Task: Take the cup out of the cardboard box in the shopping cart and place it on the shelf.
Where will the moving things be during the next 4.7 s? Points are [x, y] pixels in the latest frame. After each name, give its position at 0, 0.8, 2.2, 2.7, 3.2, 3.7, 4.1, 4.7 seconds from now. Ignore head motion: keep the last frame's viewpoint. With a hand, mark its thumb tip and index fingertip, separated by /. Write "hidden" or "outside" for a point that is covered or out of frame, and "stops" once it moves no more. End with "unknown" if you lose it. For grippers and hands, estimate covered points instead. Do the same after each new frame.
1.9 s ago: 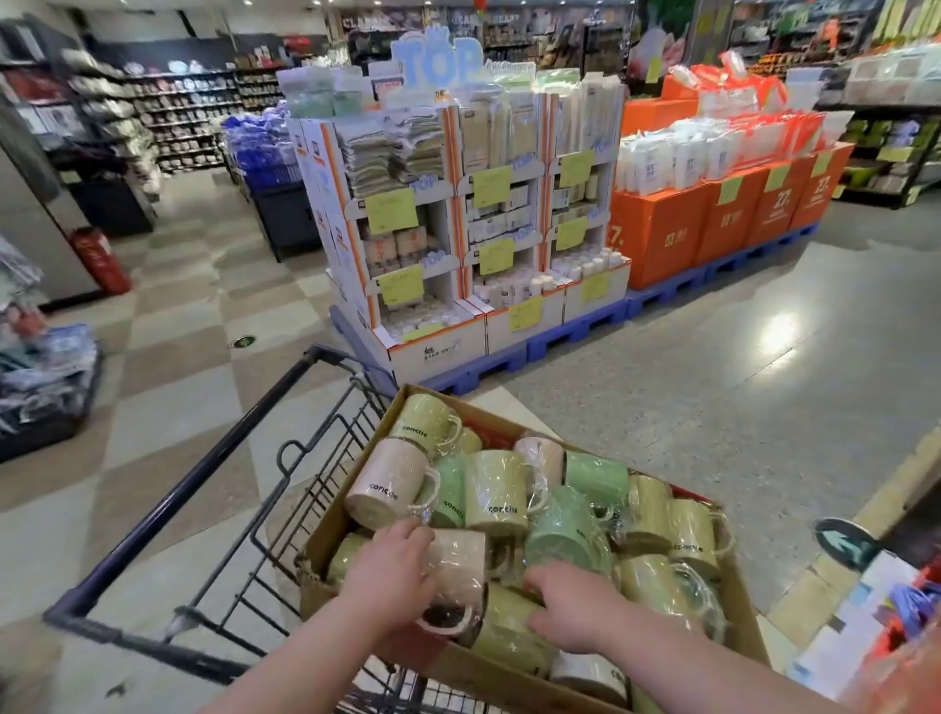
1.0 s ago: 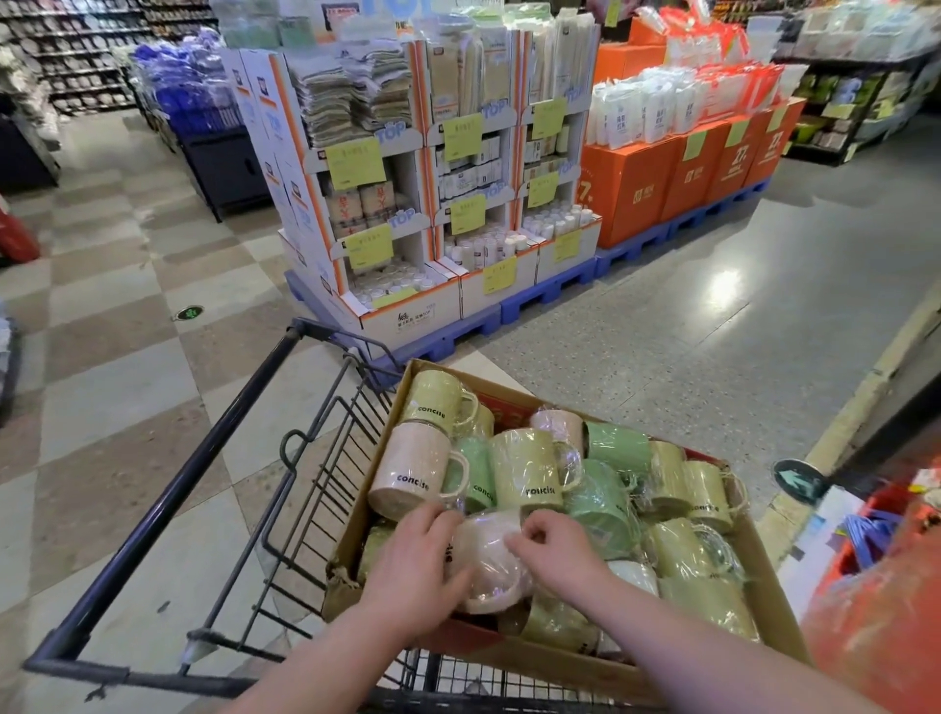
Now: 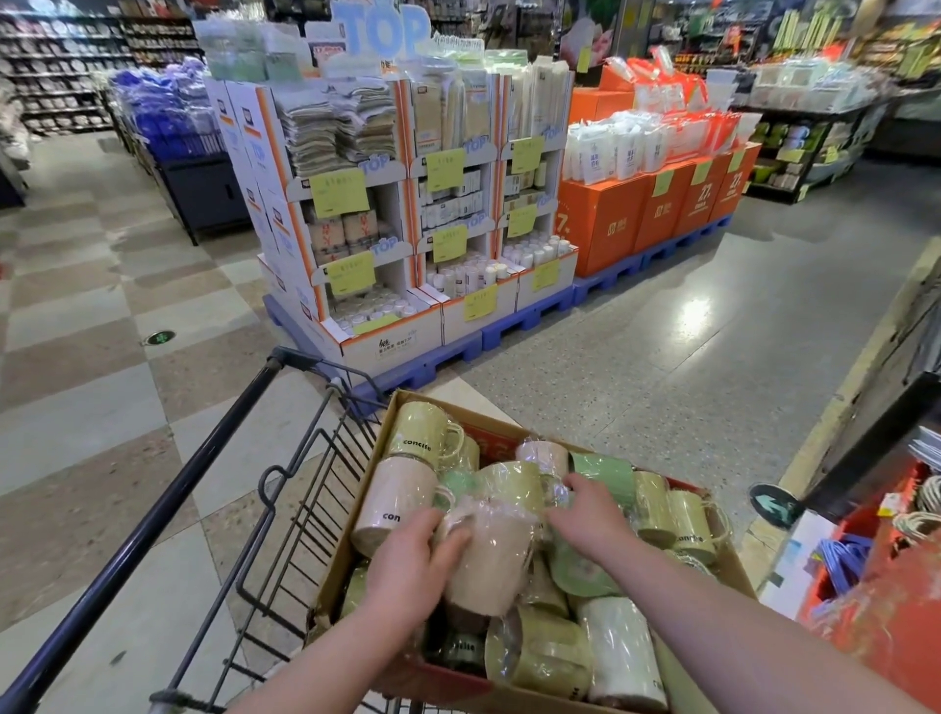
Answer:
pink mug in plastic wrap: [490, 556] [464, 542] outside outside outside outside outside outside
yellow mug in plastic wrap: [513, 490] [532, 548] outside hidden outside outside outside outside
left hand: [465, 522]/[447, 540] [440, 498]/[422, 525] outside outside outside outside outside outside
right hand: [547, 509]/[560, 480] [538, 527]/[550, 513] unknown

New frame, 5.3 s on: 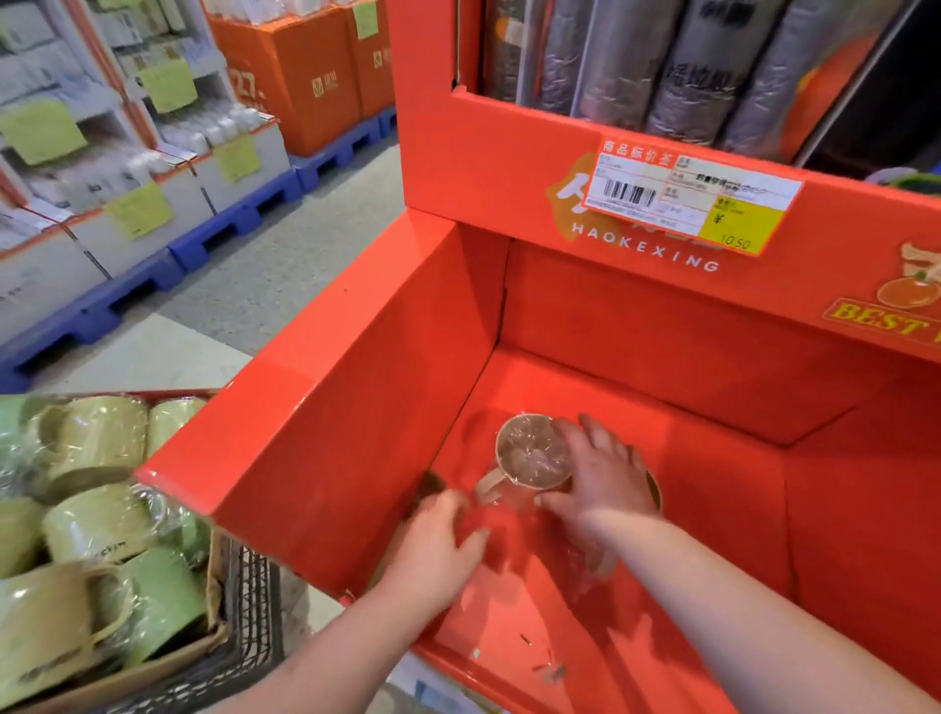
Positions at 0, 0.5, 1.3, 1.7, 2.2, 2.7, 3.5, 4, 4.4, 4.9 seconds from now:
pink mug in plastic wrap: [529, 462] [515, 383] [517, 350] stops
yellow mug in plastic wrap: [625, 515] [625, 515] [625, 515] [601, 490] [575, 385] [571, 368] [575, 369] stops
left hand: [488, 520]/[471, 498] [488, 556]/[468, 527] [475, 577]/[451, 579] [474, 580]/[454, 583] [472, 581]/[448, 581] [474, 580]/[452, 582] [474, 583]/[449, 587] [470, 585]/[459, 557] outside/[329, 695] outside
right hand: [532, 492]/[552, 414] [512, 412]/[543, 351] [551, 418]/[559, 387] [592, 452]/[589, 444] [551, 390]/[600, 360] [557, 385]/[604, 335] [544, 392]/[604, 335] [545, 502]/[548, 464] [456, 677]/[459, 612] outside

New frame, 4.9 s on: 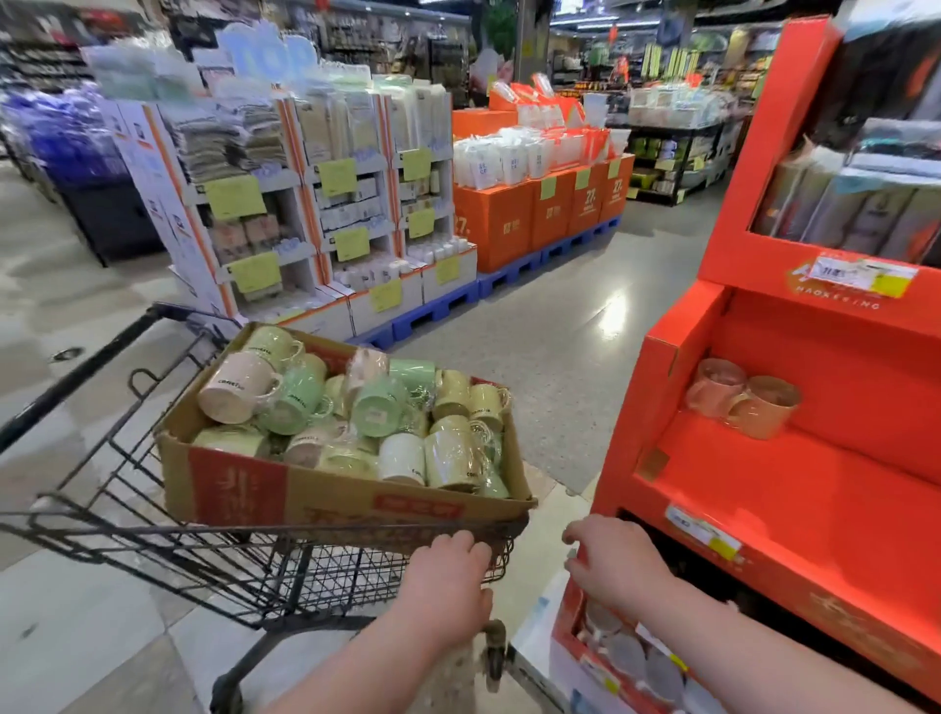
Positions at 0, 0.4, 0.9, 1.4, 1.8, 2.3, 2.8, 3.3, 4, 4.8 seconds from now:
green mug in plastic wrap: [379, 406] [379, 406] [379, 406] [379, 406] [385, 393] [388, 413] [374, 418] [383, 416] [385, 487] [617, 541]
yellow mug in plastic wrap: [451, 456] [451, 456] [451, 456] [449, 468] [458, 468] [457, 462] [461, 469] [461, 456] [469, 484] [727, 551]
left hand: [490, 581]/[479, 555] [412, 586]/[407, 566] [392, 486]/[384, 473] [404, 442]/[396, 427] [390, 403]/[380, 379] [405, 389]/[372, 385] [393, 405]/[354, 386] [403, 416]/[355, 375] [402, 488]/[351, 438] [636, 564]/[594, 482]
right hand: [566, 549]/[560, 527] [495, 547]/[490, 533] [469, 454]/[471, 441] [443, 450]/[463, 417] [446, 443]/[468, 436] [449, 446]/[473, 437] [450, 447]/[476, 435] [450, 441]/[477, 418] [452, 481]/[488, 436] [706, 541]/[764, 502]

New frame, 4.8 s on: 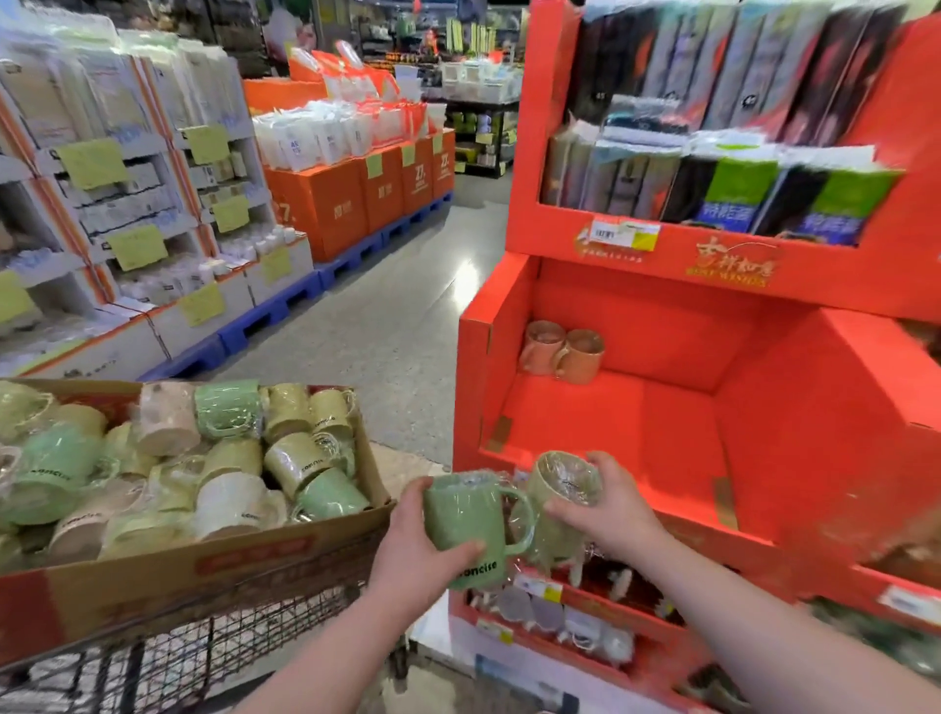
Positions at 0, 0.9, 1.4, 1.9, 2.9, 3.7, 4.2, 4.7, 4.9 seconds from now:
green mug in plastic wrap: [469, 527] [571, 409] [572, 404] [561, 401] [563, 394] [573, 401] [671, 380] [667, 363] [664, 358]
yellow mug in plastic wrap: [560, 505] [622, 419] [623, 411] [625, 387] [623, 365] stops
left hand: [484, 548]/[436, 476] [578, 435]/[533, 394] [575, 436]/[541, 393] [564, 441]/[533, 398] [566, 443]/[534, 400] [567, 446]/[546, 399] [562, 451]/[545, 451] [558, 464]/[540, 469] [559, 464]/[541, 467]
right hand: [542, 503]/[584, 450] [610, 418]/[642, 389] [613, 423]/[631, 399] [611, 390]/[651, 380] [618, 372]/[640, 353] [566, 443]/[555, 399] [650, 392]/[684, 387] [661, 387]/[685, 373] [658, 379]/[680, 368]

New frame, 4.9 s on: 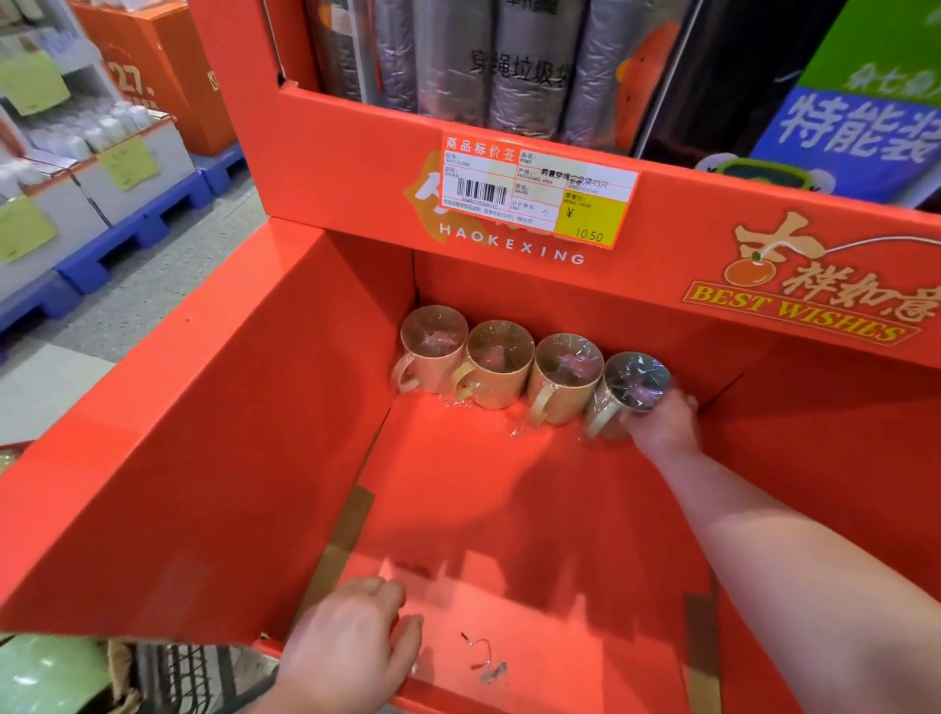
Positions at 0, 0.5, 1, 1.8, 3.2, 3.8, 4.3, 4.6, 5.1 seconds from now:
left hand: [421, 636]/[390, 637] [418, 638]/[387, 638] [412, 597]/[399, 586] outside/[313, 670] outside outside outside outside outside
right hand: [618, 412]/[654, 387] [613, 419]/[662, 392] [610, 453]/[624, 402] [425, 624]/[418, 580] outside outside outside outside outside

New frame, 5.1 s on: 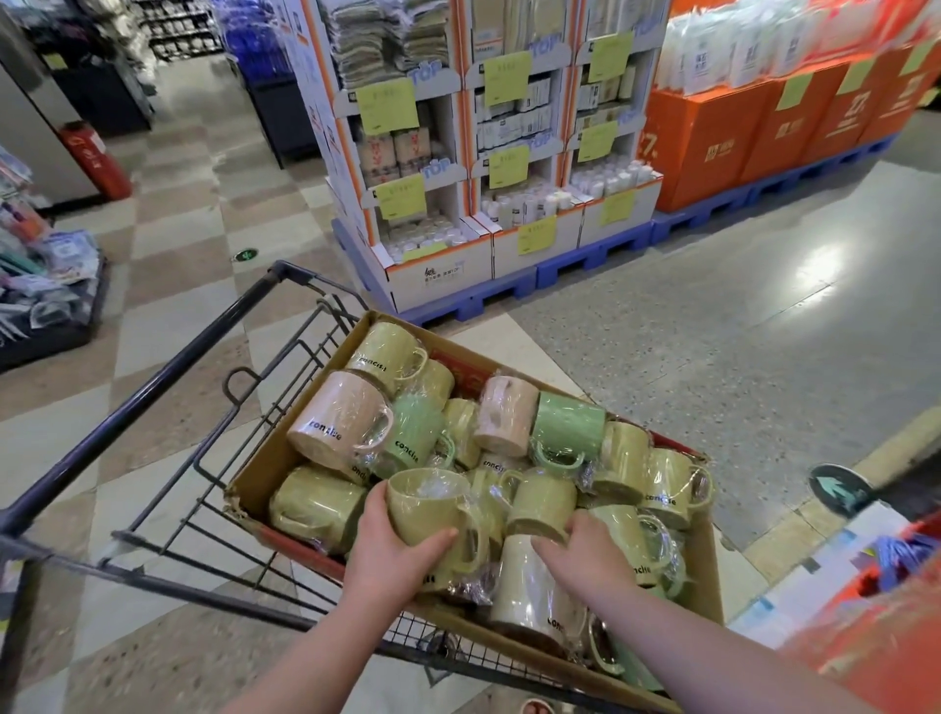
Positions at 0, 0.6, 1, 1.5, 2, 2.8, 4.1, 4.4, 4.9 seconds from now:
yellow mug in plastic wrap: [431, 518] [432, 529] [437, 547] [487, 659] outside outside outside outside outside
white mug in plastic wrap: [535, 592] [532, 587] [548, 599] outside outside outside outside outside outside
left hand: [455, 531]/[389, 477] [458, 552]/[392, 480] [464, 578]/[391, 496] outside/[443, 591] outside outside outside outside outside
right hand: [531, 532]/[559, 525] [523, 563]/[571, 541] [545, 579]/[586, 545] outside/[658, 685] outside outside outside outside outside

